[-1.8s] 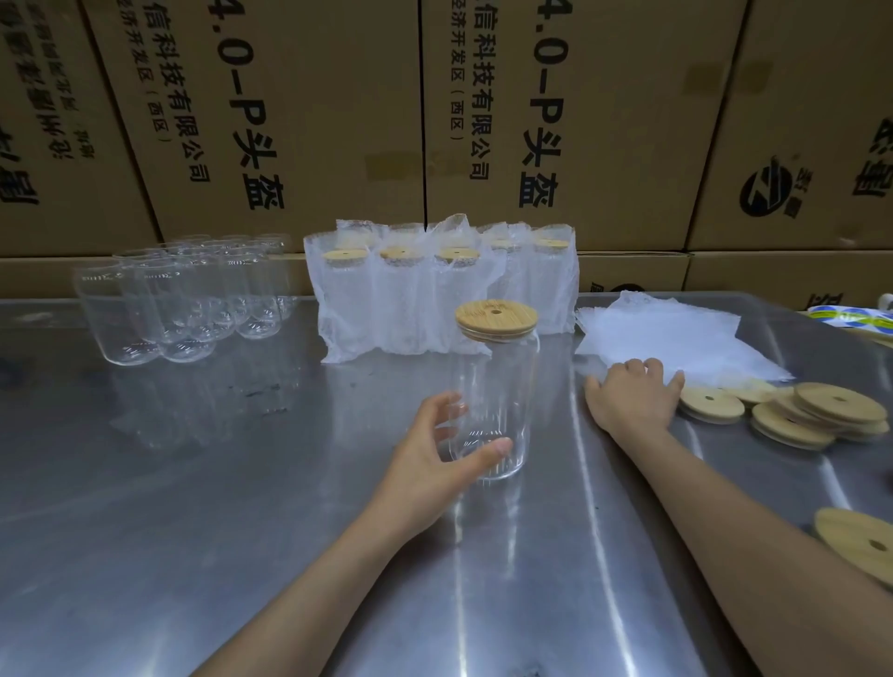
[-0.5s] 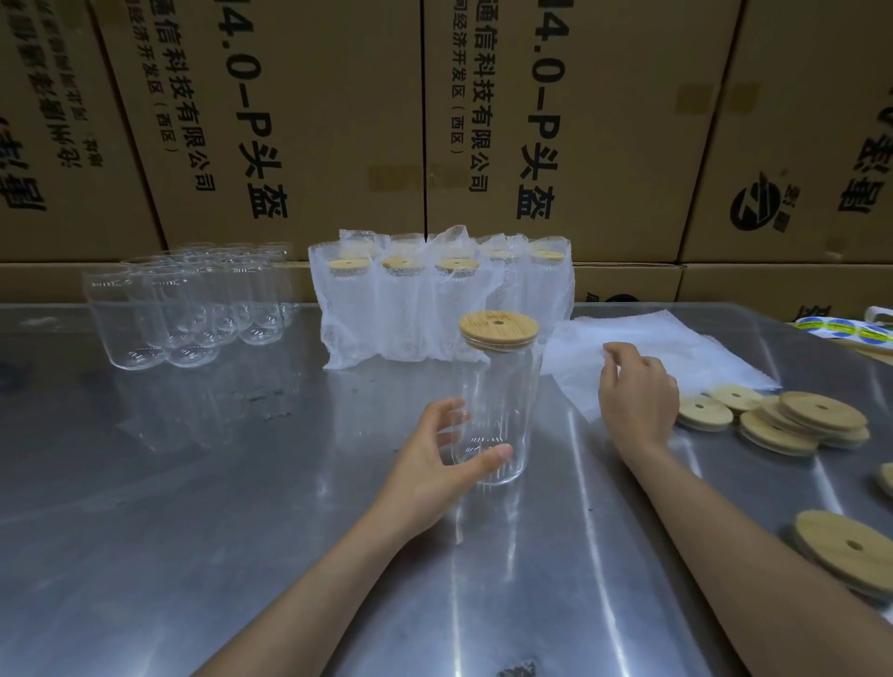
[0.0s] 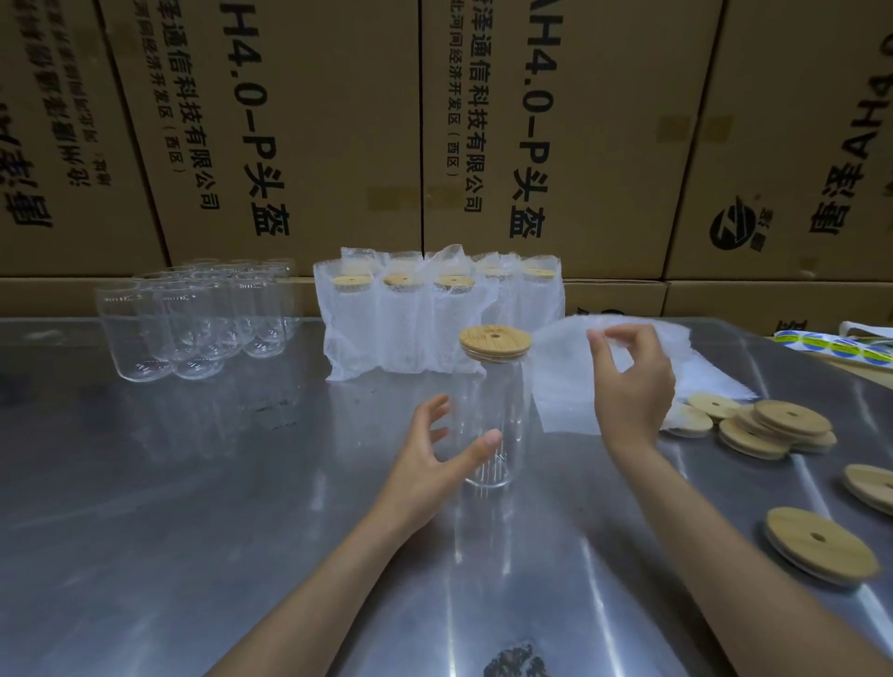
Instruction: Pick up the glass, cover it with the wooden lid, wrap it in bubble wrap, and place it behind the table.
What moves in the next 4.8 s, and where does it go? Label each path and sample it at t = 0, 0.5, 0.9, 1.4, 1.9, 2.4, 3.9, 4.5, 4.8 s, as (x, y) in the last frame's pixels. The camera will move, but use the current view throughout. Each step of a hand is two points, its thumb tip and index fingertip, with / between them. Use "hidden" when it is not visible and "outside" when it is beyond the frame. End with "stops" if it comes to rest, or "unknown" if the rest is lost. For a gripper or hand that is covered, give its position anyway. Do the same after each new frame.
clear glass with wooden lid: (493, 409) (493, 409) (493, 409) (508, 399) (546, 386) (498, 386) (433, 411) (457, 407) (463, 409)
bubble wrap bag: (600, 366) (475, 340) (355, 309) (369, 397) (397, 431) (406, 428) (369, 398) (441, 403) (452, 403)
left hand: (494, 434)/(454, 388) (443, 381)/(405, 325) (287, 353)/(277, 335) (424, 434)/(408, 437) (414, 445)/(416, 453) (390, 406)/(388, 419) (472, 409)/(467, 412) (380, 362)/(382, 375) (418, 387)/(419, 386)
right hand: (597, 328)/(602, 333) (430, 382)/(423, 335) (462, 373)/(484, 312) (481, 370)/(531, 331) (559, 340)/(602, 349) (532, 328)/(562, 336) (475, 390)/(469, 404) (513, 377)/(497, 375) (503, 386)/(497, 388)

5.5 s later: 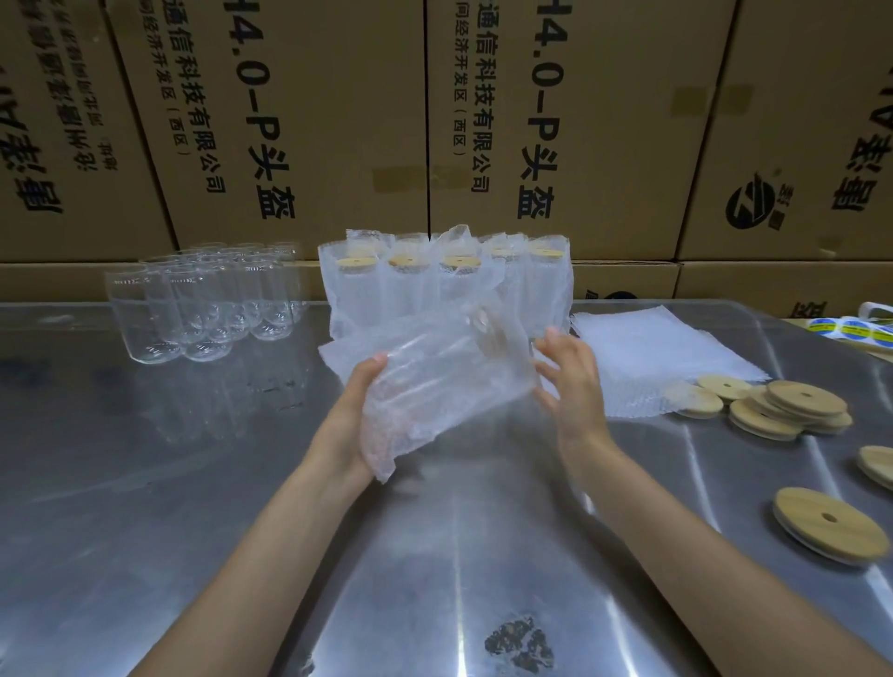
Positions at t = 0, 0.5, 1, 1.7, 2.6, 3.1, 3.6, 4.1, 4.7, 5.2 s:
clear glass with wooden lid: (444, 370) (482, 360) (518, 380) (455, 412) (493, 333) (545, 311) (516, 306) stops
bubble wrap bag: (433, 377) (468, 371) (510, 389) (460, 418) (488, 339) (545, 314) (518, 308) stops
left hand: (394, 355)/(414, 358) (460, 378)/(434, 372) (508, 428)/(499, 386) (494, 407)/(455, 329) (422, 373)/(400, 356) (430, 363)/(415, 350) (445, 365)/(426, 349) (445, 365)/(426, 349) (435, 370)/(419, 352) (430, 417)/(428, 410)
right hand: (545, 331)/(538, 333) (458, 356)/(419, 371) (534, 310)/(514, 309) (452, 362)/(434, 328) (463, 358)/(492, 330) (517, 326)/(562, 323) (491, 320)/(538, 309) (482, 322)/(533, 307) (504, 345)/(543, 319) (423, 421)/(424, 414)

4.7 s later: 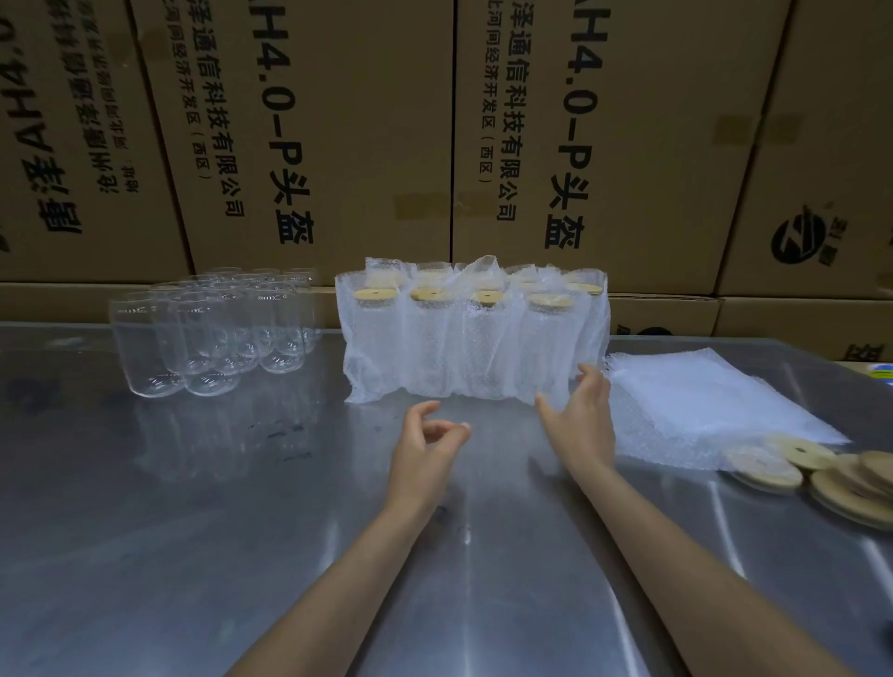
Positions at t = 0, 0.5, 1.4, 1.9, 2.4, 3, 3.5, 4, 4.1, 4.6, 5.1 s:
clear glass: (205, 345) (205, 345) (205, 345) (207, 344) (276, 367) (500, 456) (553, 456) (547, 462) stops
round wooden lid: outside outside outside outside outside outside outside outside outside outside (869, 601)
left hand: (462, 424)/(443, 400) (455, 483)/(455, 478) (246, 348)/(205, 287) (204, 341)/(212, 306) (266, 388)/(273, 372) (497, 437)/(508, 376) (539, 491)/(503, 443) (525, 488)/(504, 447) (525, 488)/(506, 448) stops
right hand: (538, 392)/(581, 364) (447, 485)/(448, 476) (380, 504)/(386, 464) (380, 501)/(385, 463) (386, 492)/(412, 432) (463, 492)/(523, 423) (531, 479)/(562, 428) (545, 486)/(564, 435) (590, 476)/(615, 430) (683, 530)/(763, 497) (662, 523)/(713, 497)

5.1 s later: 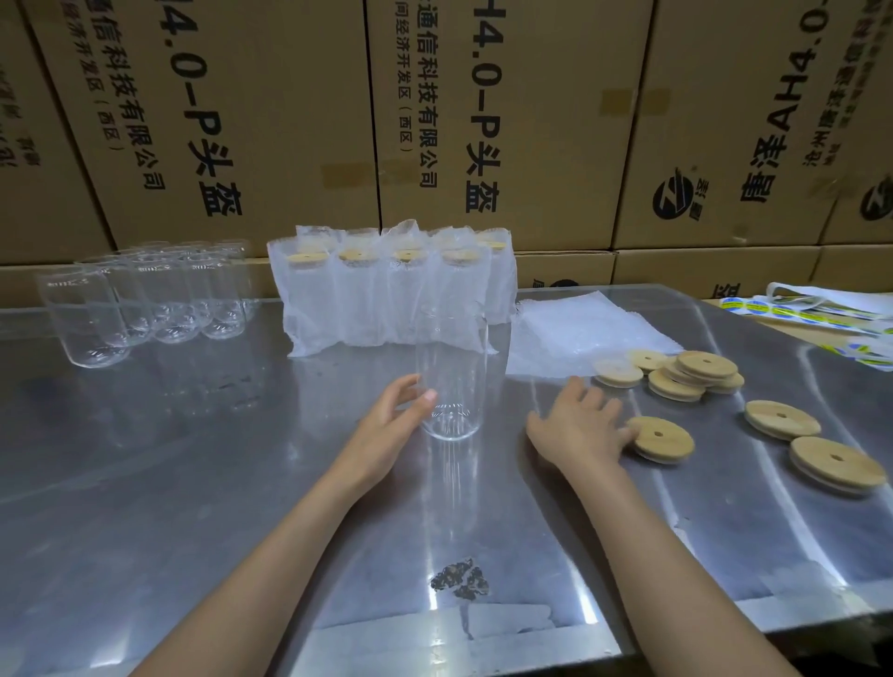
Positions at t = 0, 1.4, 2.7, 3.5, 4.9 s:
round wooden lid: (659, 438) (450, 293) (454, 307) stops
bubble wrap bag: (569, 345) (569, 345) (569, 345) (525, 277) (279, 310)
left hand: (429, 392)/(423, 373) (453, 421)/(427, 380) (455, 422)/(429, 381) (454, 385)/(405, 333) (260, 327)/(218, 294)
right hand: (536, 411)/(574, 390) (435, 293)/(426, 283) (519, 384)/(529, 373) (512, 281)/(516, 279) (422, 355)/(468, 287)

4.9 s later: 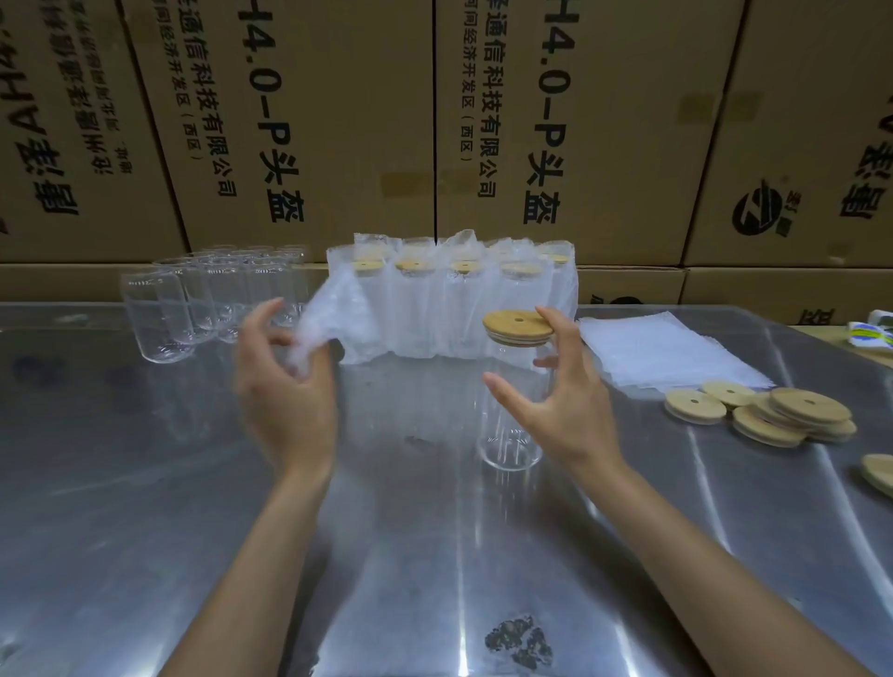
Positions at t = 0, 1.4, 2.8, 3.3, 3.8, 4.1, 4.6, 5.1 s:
clear glass: (513, 395) (480, 399) (470, 401) (464, 406) (428, 349) (466, 367) (533, 385) (480, 414)
round wooden lid: (519, 325) (549, 384) (544, 408) (542, 409) (467, 303) (505, 324) (566, 314) (478, 338)
bubble wrap bag: (335, 318) (355, 424) (461, 399) (461, 404) (419, 355) (448, 374) (523, 392) (486, 421)
left hand: (317, 338)/(279, 302) (413, 371)/(421, 372) (411, 373)/(410, 369) (424, 385)/(425, 384) (391, 356)/(417, 348) (456, 382)/(423, 378) (523, 442)/(514, 405) (503, 438)/(494, 375)
right hand: (482, 376)/(536, 305) (507, 366)/(528, 371) (499, 381)/(499, 385) (499, 387)/(497, 393) (556, 348)/(532, 369) (466, 366)/(421, 387) (532, 331)/(527, 319) (455, 407)/(472, 340)

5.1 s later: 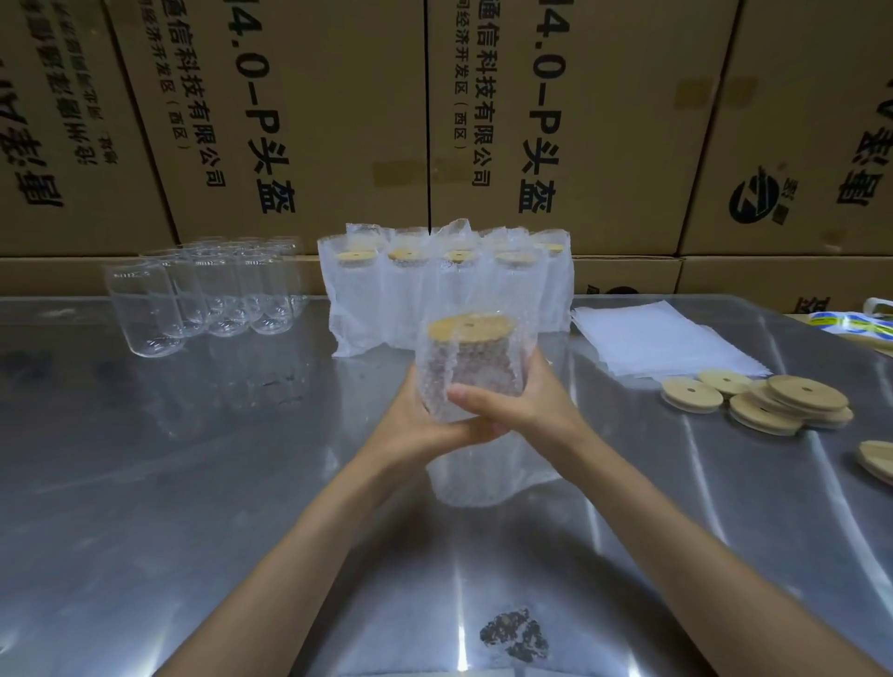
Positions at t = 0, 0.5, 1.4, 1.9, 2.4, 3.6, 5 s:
clear glass: (474, 405) (474, 403) (460, 373) (604, 324) (584, 299) (548, 296) (535, 298)
round wooden lid: (472, 328) (474, 331) (460, 314) (630, 290) (584, 258) (542, 252) (540, 252)
bubble wrap bag: (480, 412) (477, 409) (457, 377) (595, 326) (584, 301) (554, 298) (539, 301)
left hand: (498, 429)/(488, 365) (513, 420)/(458, 308) (451, 337)/(384, 265) (360, 349)/(323, 337) (376, 332)/(327, 314) (381, 333)/(341, 313) (288, 366)/(278, 338)
right hand: (448, 397)/(465, 329) (449, 362)/(471, 307) (414, 416)/(490, 344) (564, 323)/(628, 331) (550, 304)/(611, 300) (514, 299)/(581, 283) (341, 409)/(361, 398)

